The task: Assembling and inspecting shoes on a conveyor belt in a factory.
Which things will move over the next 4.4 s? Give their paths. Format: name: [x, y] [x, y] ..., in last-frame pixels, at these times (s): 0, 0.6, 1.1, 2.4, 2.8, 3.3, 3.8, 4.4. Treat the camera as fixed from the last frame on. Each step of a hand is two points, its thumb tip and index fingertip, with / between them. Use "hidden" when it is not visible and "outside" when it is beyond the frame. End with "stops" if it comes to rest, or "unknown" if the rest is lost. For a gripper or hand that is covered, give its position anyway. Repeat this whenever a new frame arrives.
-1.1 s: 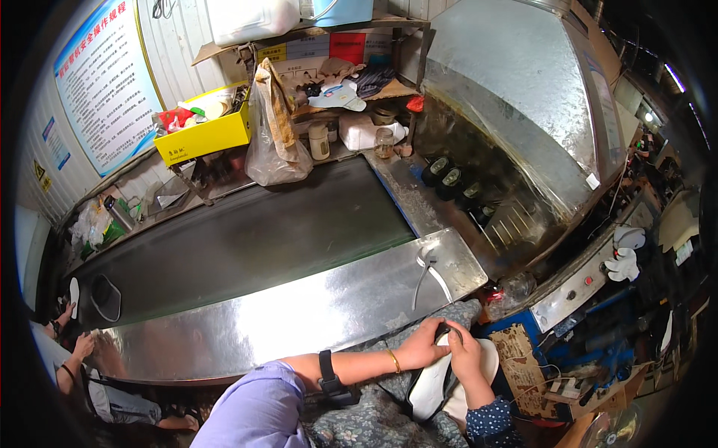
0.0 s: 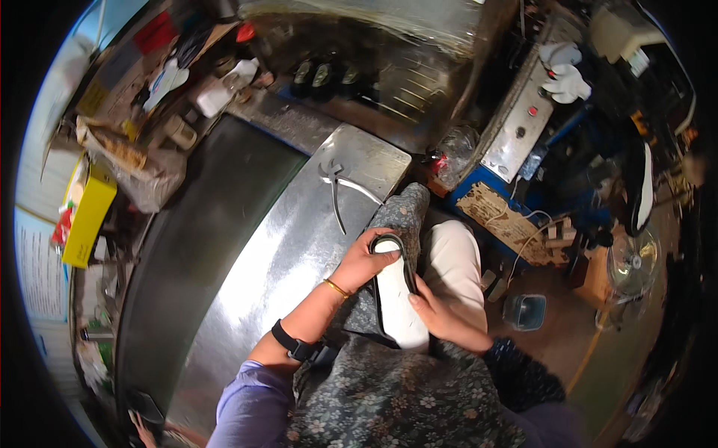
black shoe with white bottom on a green last: [397, 295] [385, 277] [358, 264] [288, 267] [286, 256] [287, 260] [296, 267] [642, 172]
black shoe with white bottom on a green last: [641, 186] [641, 186] [641, 186] [375, 336] [366, 310] [402, 165] [397, 98] [397, 98]
left hand: [396, 249]/[396, 229] [362, 259]/[364, 264] [362, 298]/[362, 278] [396, 302]/[390, 294] [311, 283]/[295, 266] [284, 286]/[274, 273] [291, 249]/[282, 240] [384, 317]/[388, 306]
right hand: [412, 293]/[411, 273] [394, 276]/[410, 254] [394, 267]/[397, 241] [409, 343]/[393, 305] [420, 319]/[400, 297] [430, 181]/[419, 167] [340, 301]/[334, 271] [620, 201]/[639, 173]

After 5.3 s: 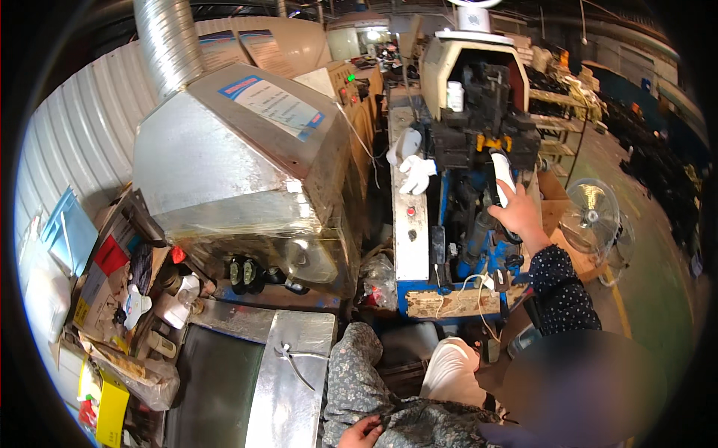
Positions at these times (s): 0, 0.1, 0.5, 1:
black shoe with white bottom on a green last: [503, 190] [505, 185] [498, 170] [488, 159]
left hand: [378, 430]/[377, 421] [369, 428]/[367, 420] [339, 427]/[335, 423] [344, 422]/[330, 414]
right hand: [495, 212]/[501, 182] [496, 206]/[503, 177] [489, 184]/[497, 160] [477, 173]/[485, 150]

